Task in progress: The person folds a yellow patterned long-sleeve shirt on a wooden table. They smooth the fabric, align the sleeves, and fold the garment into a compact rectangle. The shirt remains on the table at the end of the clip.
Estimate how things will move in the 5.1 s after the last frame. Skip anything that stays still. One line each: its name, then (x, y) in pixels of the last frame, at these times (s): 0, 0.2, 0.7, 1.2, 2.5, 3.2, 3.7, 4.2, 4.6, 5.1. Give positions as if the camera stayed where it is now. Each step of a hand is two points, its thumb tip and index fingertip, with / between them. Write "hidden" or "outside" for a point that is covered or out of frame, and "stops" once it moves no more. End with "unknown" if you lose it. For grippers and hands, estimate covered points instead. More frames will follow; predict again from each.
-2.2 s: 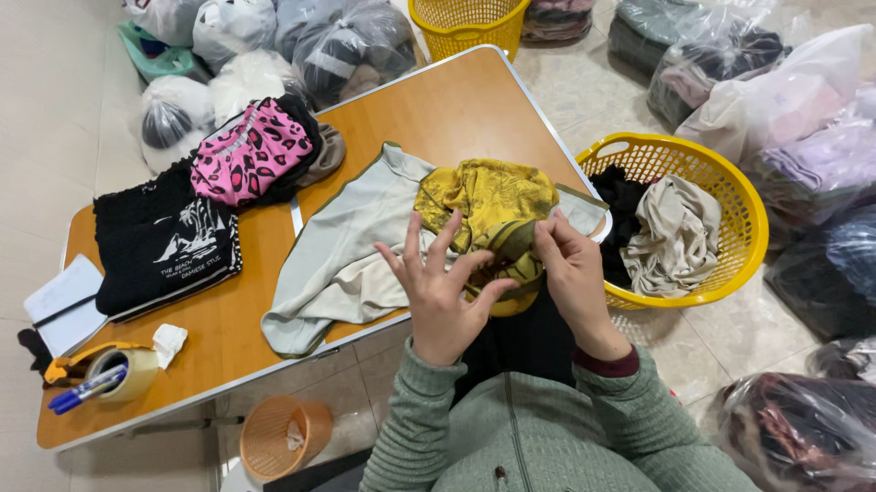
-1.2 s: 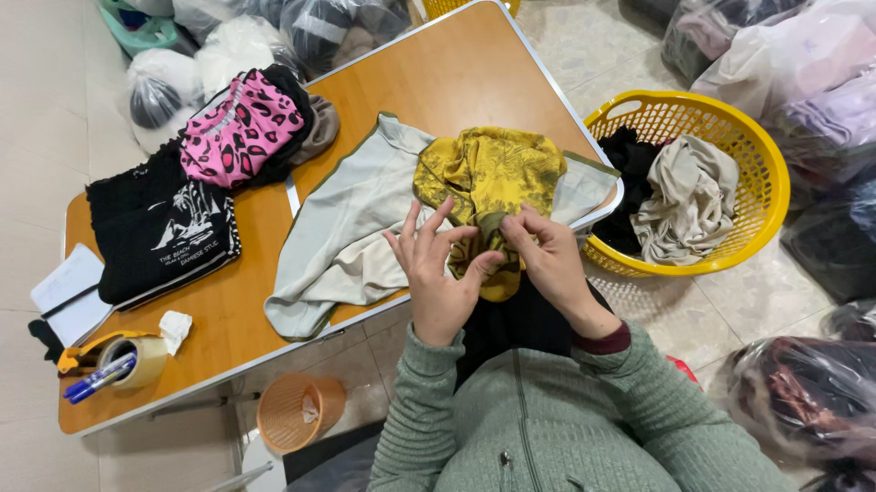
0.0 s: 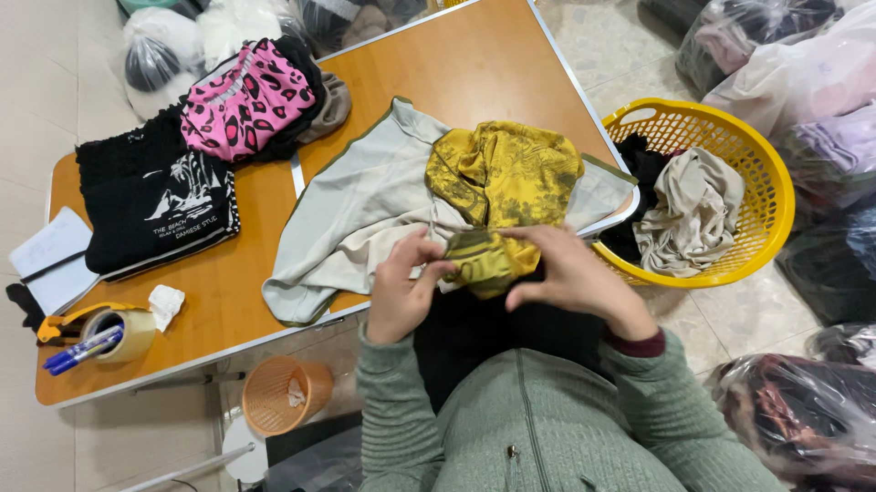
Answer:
yellow patterned long-sleeve shirt: (472, 198) (468, 196) (467, 193) (473, 186) (470, 161) (463, 176) (478, 189) stops
left hand: (445, 263)/(438, 254) (373, 286)/(362, 286) (405, 226)/(400, 216) (389, 231)/(390, 234) (442, 193)/(413, 177) (396, 202)/(392, 207) (401, 187)/(392, 187) (415, 198)/(400, 191) (377, 223)/(377, 225) (466, 229)/(460, 213)
right hand: (512, 303)/(506, 235) (479, 287)/(468, 250) (535, 44)/outside (525, 168)/(526, 168) (488, 111)/(476, 118) (455, 224)/(453, 208) (487, 149)/(475, 153) (460, 212)/(466, 197) (539, 221)/(547, 212) (510, 221)/(505, 192)

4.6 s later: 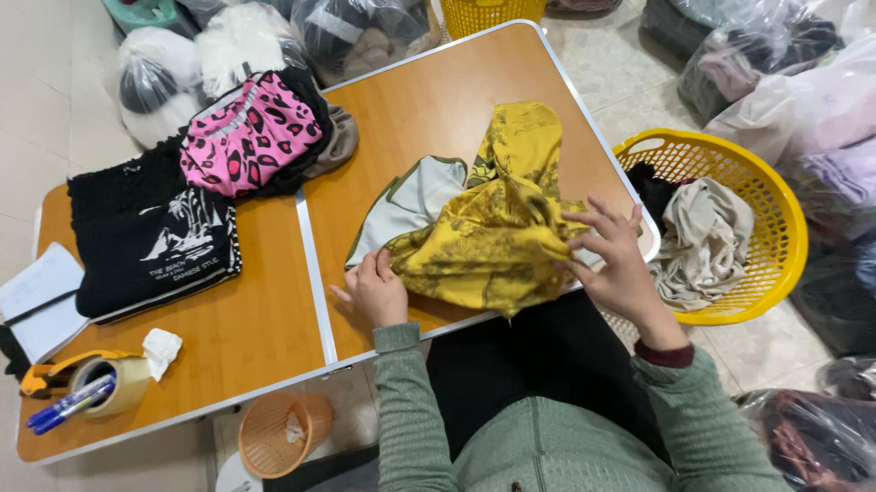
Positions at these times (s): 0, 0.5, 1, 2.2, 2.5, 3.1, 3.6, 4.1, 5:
yellow patterned long-sleeve shirt: (493, 225) (498, 224) (501, 229) (512, 213) (507, 219) (515, 222) (514, 222) (514, 225) (525, 221)
left hand: (387, 253)/(386, 255) (483, 267)/(477, 250) (414, 264)/(416, 261) (493, 252)/(489, 251) (452, 248)/(452, 253) (482, 263)/(468, 270) (515, 287)/(496, 281) (478, 275)/(469, 275) (463, 268)/(457, 273)
right hand: (561, 265)/(571, 257) (528, 259)/(524, 230) (569, 225)/(570, 228) (534, 237)/(517, 229) (516, 275)/(496, 231) (502, 272)/(499, 261) (541, 232)/(534, 255) (504, 324)/(497, 244) (499, 271)/(495, 262)

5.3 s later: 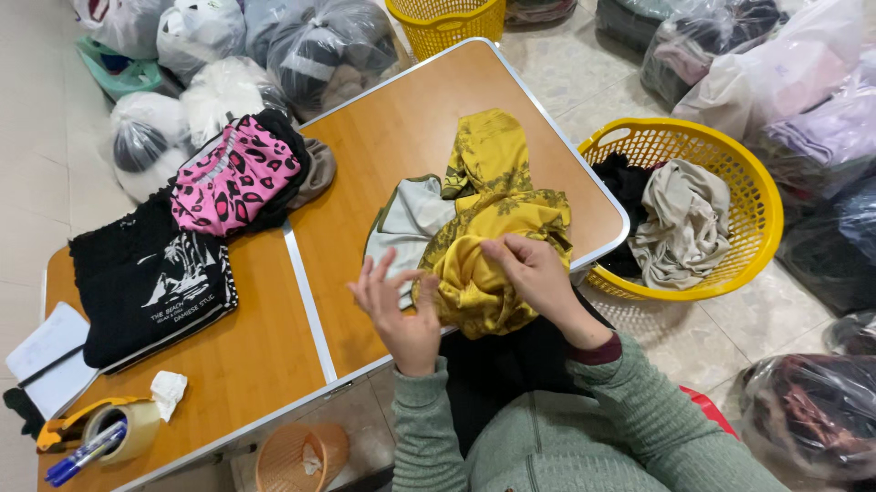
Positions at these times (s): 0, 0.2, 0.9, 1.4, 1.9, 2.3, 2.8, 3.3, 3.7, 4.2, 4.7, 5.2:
yellow patterned long-sleeve shirt: (490, 225) (487, 226) (492, 229) (515, 228) (519, 229) (519, 228) (498, 236) (508, 232) (505, 231) (512, 227) (498, 227) (493, 231)
left hand: (437, 273)/(426, 276) (477, 291)/(467, 278) (475, 284)/(469, 274) (470, 279)/(472, 288) (456, 269)/(451, 276) (511, 286)/(501, 281) (417, 284)/(428, 289) (468, 276)/(466, 284) (482, 283)/(479, 287) (484, 279)/(483, 283) (458, 274)/(465, 283) (484, 290)/(479, 295)
right hand: (489, 246)/(498, 265) (501, 237)/(495, 253) (531, 236)/(510, 240) (533, 237)/(542, 217) (523, 264)/(522, 264) (535, 248)/(522, 256) (531, 273)/(507, 247) (488, 305)/(501, 280) (547, 238)/(525, 245) (522, 258)/(509, 259) (486, 302)/(498, 281) (528, 245)/(525, 244)

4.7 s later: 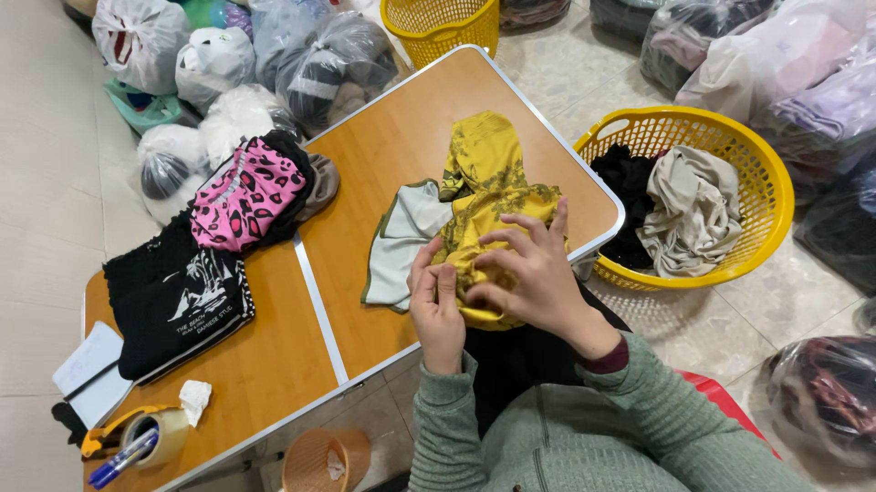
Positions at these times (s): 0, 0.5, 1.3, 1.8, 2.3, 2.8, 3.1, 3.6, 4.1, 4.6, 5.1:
yellow patterned long-sleeve shirt: (482, 219) (482, 225) (483, 223) (473, 234) (467, 237) (472, 234) (476, 219) (488, 224) stops
left hand: (447, 266)/(456, 275) (476, 281)/(472, 286) (473, 277)/(468, 279) (394, 279)/(395, 284) (365, 285)/(369, 290) (347, 289)/(356, 295) (423, 278)/(420, 289) (466, 292)/(441, 290) (420, 282)/(414, 281) (449, 285)/(447, 288) (423, 292)/(421, 291)
right hand: (474, 290)/(485, 269) (516, 235)/(514, 235) (485, 274)/(474, 248) (522, 260)/(493, 246) (508, 247)/(508, 245) (523, 192)/(526, 183) (447, 280)/(454, 272) (493, 245)/(485, 253) (492, 253)/(477, 241) (500, 249)/(492, 231) (490, 287)/(470, 278)

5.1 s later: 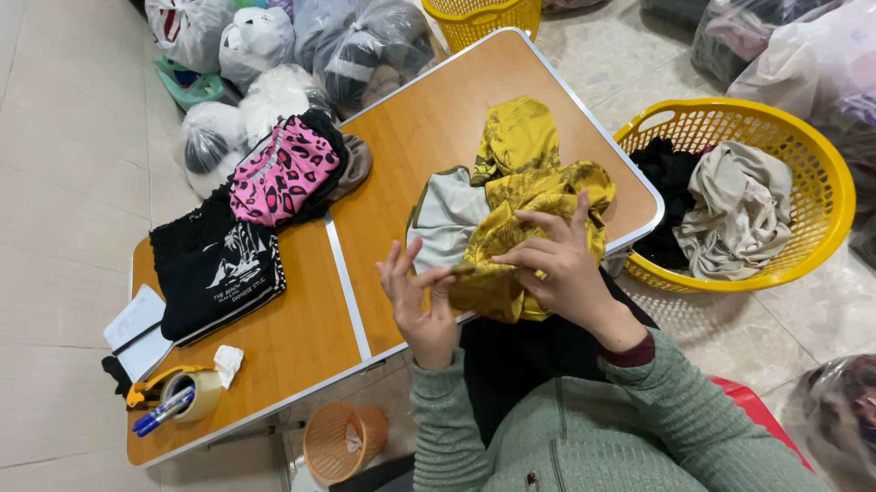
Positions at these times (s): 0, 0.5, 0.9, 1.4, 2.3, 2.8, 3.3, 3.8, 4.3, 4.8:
left hand: (451, 273)/(449, 272) (460, 269)/(461, 259) (463, 267)/(471, 272) (470, 260)/(471, 266) (488, 272)/(482, 262) (467, 263)/(467, 272) (470, 265)/(460, 255) (490, 274)/(490, 268) (490, 272)/(481, 273) (495, 292)/(489, 297)
right hand: (518, 272)/(498, 261) (517, 274)/(509, 283) (527, 282)/(525, 289) (503, 262)/(511, 261) (531, 237)/(507, 246) (496, 292)/(503, 277) (523, 248)/(519, 244) (517, 259)/(511, 247) (501, 293)/(497, 271) (542, 250)/(542, 241)

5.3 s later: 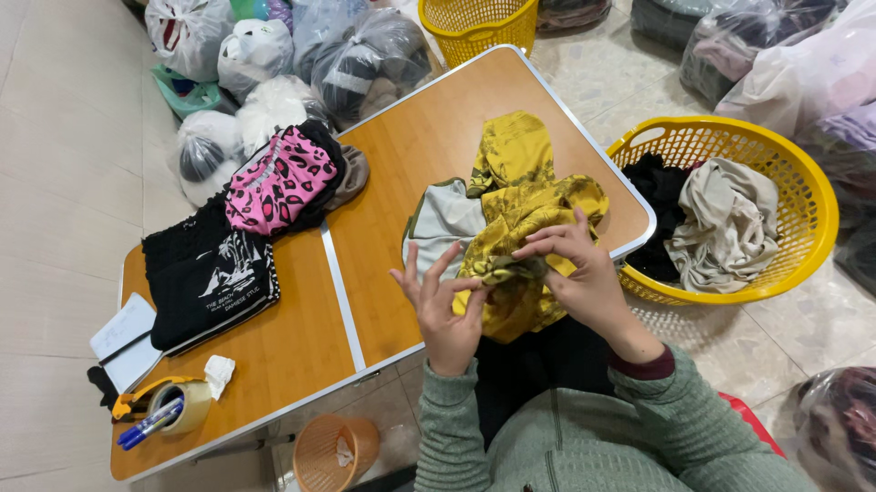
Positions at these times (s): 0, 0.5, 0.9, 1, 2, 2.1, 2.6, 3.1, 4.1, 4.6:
yellow patterned long-sleeve shirt: (515, 221) (509, 220) (511, 221) (512, 222) (516, 218) (513, 219) (512, 222) (516, 220) (454, 235) (432, 243)
left hand: (490, 284)/(481, 285) (503, 299)/(482, 276) (451, 280)/(433, 275) (449, 279)/(430, 271) (463, 275)/(459, 258) (471, 280)/(461, 256) (438, 267)/(444, 264) (440, 281)/(439, 264) (359, 271)/(356, 244) (423, 277)/(395, 252)
right hand: (543, 270)/(523, 254) (529, 278)/(511, 259) (525, 271)/(524, 258) (526, 271)/(524, 258) (544, 272)/(516, 251) (547, 270)/(517, 248) (544, 269)/(517, 249) (504, 276)/(497, 251) (515, 268)/(513, 201) (514, 219)/(511, 217)

